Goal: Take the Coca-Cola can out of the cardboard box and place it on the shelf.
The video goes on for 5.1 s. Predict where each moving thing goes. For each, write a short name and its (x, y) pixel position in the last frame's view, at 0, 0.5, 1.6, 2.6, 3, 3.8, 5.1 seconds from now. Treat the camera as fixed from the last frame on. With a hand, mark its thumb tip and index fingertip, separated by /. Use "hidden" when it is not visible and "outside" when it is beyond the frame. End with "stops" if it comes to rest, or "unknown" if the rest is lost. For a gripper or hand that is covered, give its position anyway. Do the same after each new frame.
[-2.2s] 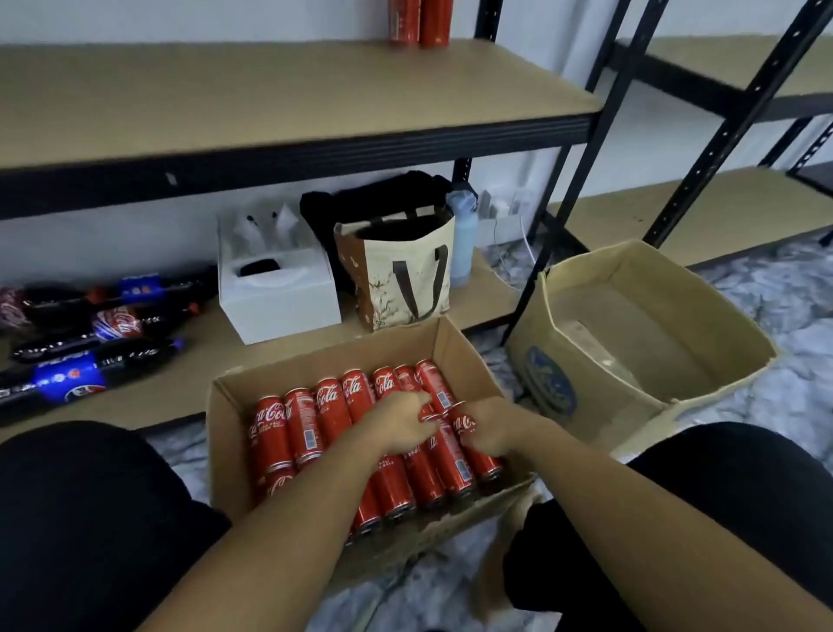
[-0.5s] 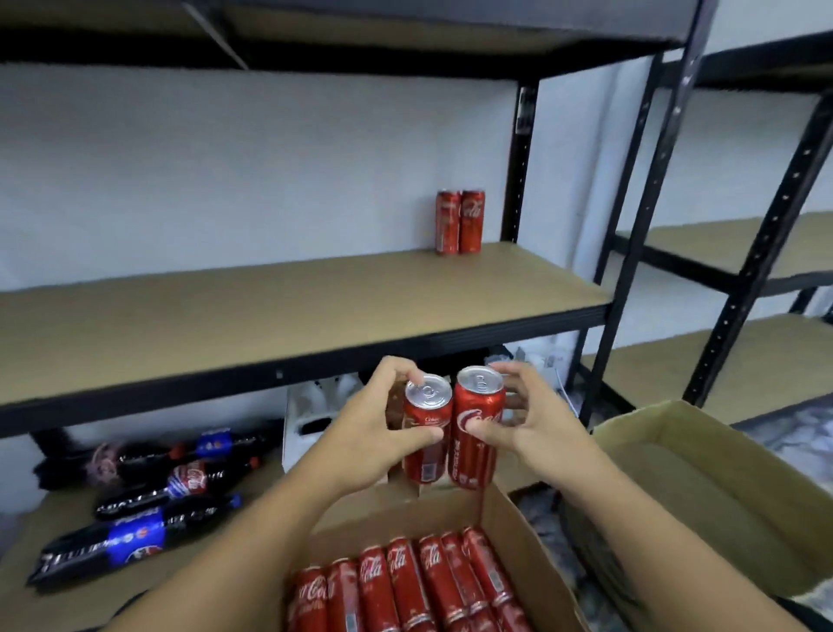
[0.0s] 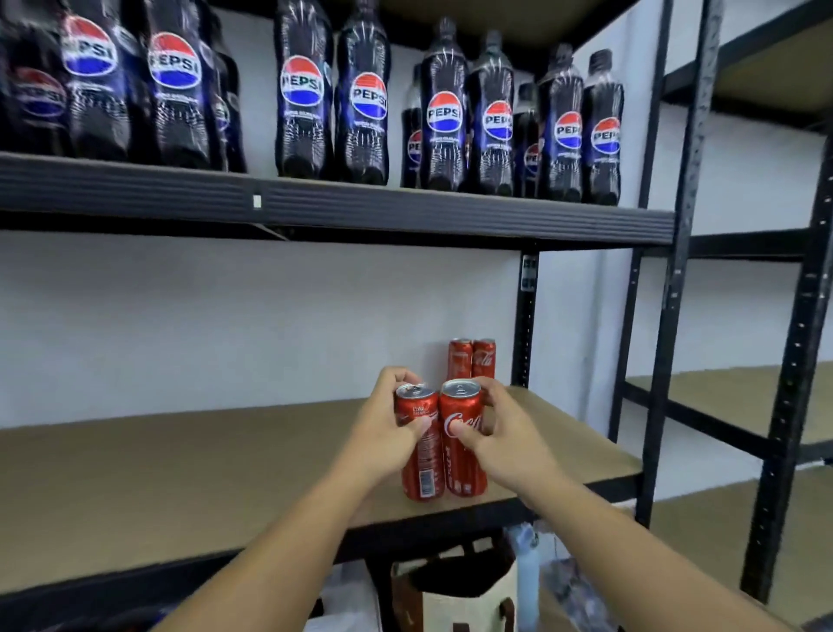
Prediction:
red Coca-Cola can: (419, 443) (418, 395) (414, 386) (409, 382) stops
red Coca-Cola can: (463, 438) (448, 397) (443, 384) (436, 377) stops
left hand: (427, 416)/(423, 384) (416, 395)/(412, 350) (412, 410)/(401, 396) (421, 438)/(408, 419) (436, 533)/(438, 516) outside outside
right hand: (450, 419)/(461, 382) (441, 392)/(454, 355) (442, 411)/(453, 397) (439, 433)/(440, 414) (448, 532)/(436, 511) outside outside

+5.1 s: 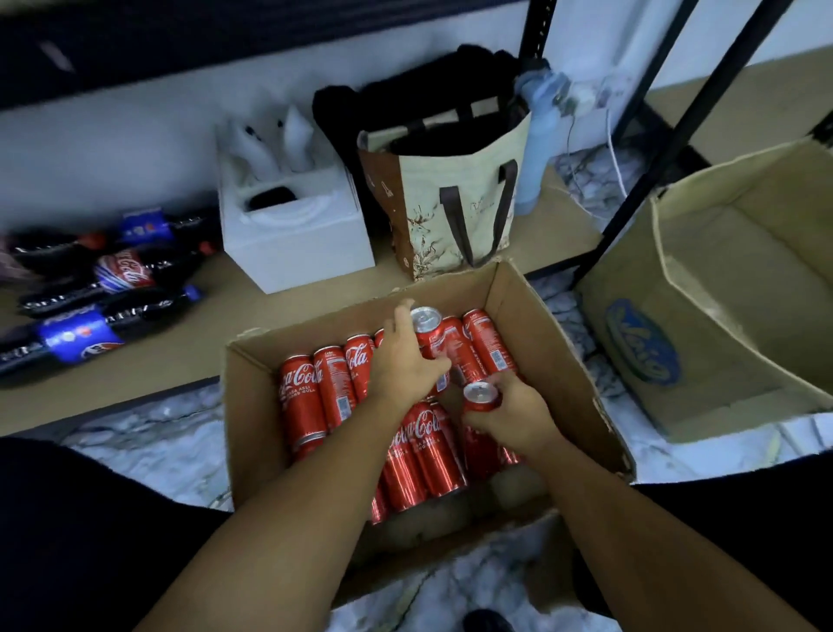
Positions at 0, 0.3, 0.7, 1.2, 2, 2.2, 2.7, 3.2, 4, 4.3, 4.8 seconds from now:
red Coca-Cola can: (431, 347) (445, 379) (459, 404) (422, 280) outside outside outside outside outside stops
red Coca-Cola can: (480, 430) (496, 404) (496, 408) (523, 285) outside outside outside outside outside stops
left hand: (446, 359)/(416, 305) (457, 399)/(441, 346) (466, 422)/(460, 371) (450, 305)/(435, 193) outside outside outside outside outside outside (412, 364)/(405, 332)
right hand: (461, 420)/(482, 389) (479, 406)/(495, 371) (484, 421)/(499, 375) (495, 276)/(547, 180) outside outside outside outside outside outside (451, 395)/(450, 335)

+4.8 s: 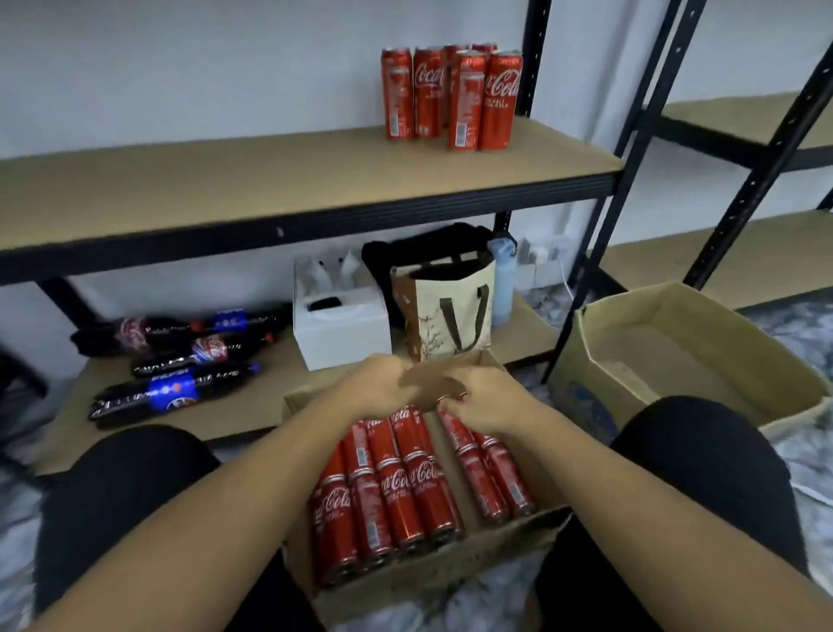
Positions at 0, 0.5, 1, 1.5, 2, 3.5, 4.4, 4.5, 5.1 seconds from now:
red Coca-Cola can: (409, 431) (409, 431) (416, 429) (415, 431) (417, 448) (342, 104) (315, 108) (315, 101) (323, 97)
red Coca-Cola can: (431, 495) (431, 495) (428, 497) (433, 507) (443, 466) (388, 109) (345, 101) (344, 93) (351, 91)
left hand: (419, 387)/(415, 375) (408, 437)/(401, 419) (421, 426)/(403, 404) (420, 420)/(402, 400) (424, 464)/(420, 427) (361, 66)/(348, 24) (328, 116)/(310, 93) (327, 108)/(311, 90) (330, 131)/(325, 100)
right hand: (441, 399)/(442, 373) (417, 473)/(423, 469) (404, 474)/(423, 457) (415, 484)/(426, 468) (436, 466)/(443, 440) (378, 66)/(379, 45) (342, 115)/(358, 82) (338, 107)/(353, 87) (360, 129)/(352, 113)

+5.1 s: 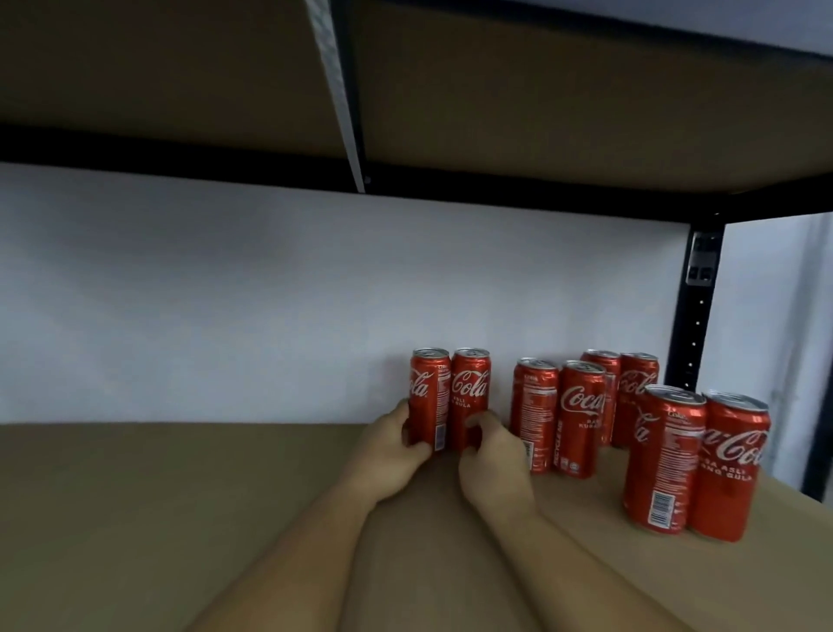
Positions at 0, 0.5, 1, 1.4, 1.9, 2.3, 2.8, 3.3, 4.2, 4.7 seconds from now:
left hand: (430, 447)/(429, 401) (432, 455)/(431, 428) (437, 467)/(440, 428) (443, 538)/(424, 507) outside unknown
right hand: (476, 451)/(464, 424) (477, 451)/(474, 427) (473, 458)/(473, 431) (482, 551)/(488, 516) outside unknown

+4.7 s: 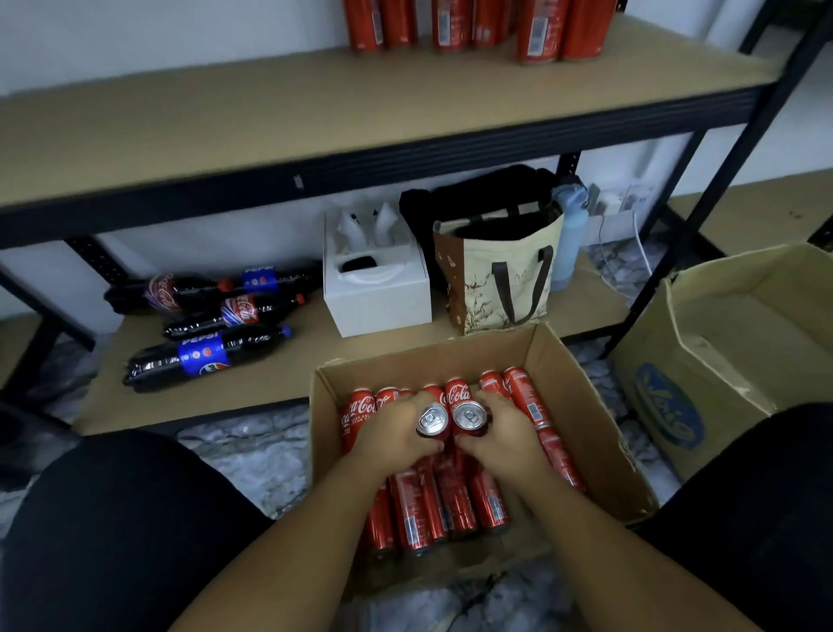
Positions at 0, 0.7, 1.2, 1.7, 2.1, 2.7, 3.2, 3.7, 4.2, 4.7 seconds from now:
red Coca-Cola can: (432, 433) (371, 97) (360, 39) (385, 33) (388, 33) (390, 35) (392, 37) (391, 18) stops
red Coca-Cola can: (469, 433) (452, 64) (416, 23) (431, 13) (436, 20) (435, 21) (437, 23) (436, 14) stops
left hand: (445, 449)/(441, 406) (377, 48)/outside outside (395, 28)/(374, 11) (390, 42)/(375, 20) (386, 53)/(379, 30) (385, 52)/(381, 36) (399, 100)/(387, 89) (404, 260)/(399, 223) (386, 424)/(384, 412)
right hand: (461, 444)/(466, 404) outside outside (414, 25)/outside (443, 59)/(449, 3) (431, 54)/(448, 15) (432, 55)/(444, 23) (434, 96)/(450, 81) (434, 258)/(436, 218) (404, 459)/(413, 447)

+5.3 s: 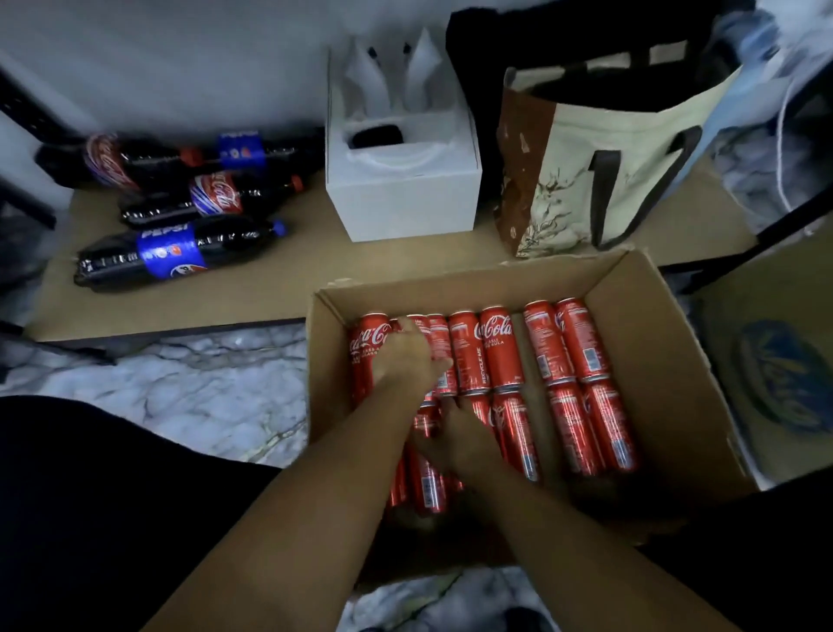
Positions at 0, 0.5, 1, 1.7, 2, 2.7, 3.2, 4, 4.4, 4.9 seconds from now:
red Coca-Cola can: (416, 352) (417, 366) (462, 465) (466, 481) (474, 473) hidden hidden outside outside outside
red Coca-Cola can: (427, 463) (450, 485) (531, 556) outside hidden hidden hidden hidden hidden hidden
left hand: (449, 358)/(399, 320) (443, 368)/(400, 334) (469, 462)/(450, 408) (473, 474)/(471, 413) (489, 412)/(483, 326) unknown
right hand: (399, 428)/(432, 397) (445, 436)/(458, 417) (485, 451)/(492, 409) (498, 442)/(516, 394) (524, 377)/(590, 274) unknown

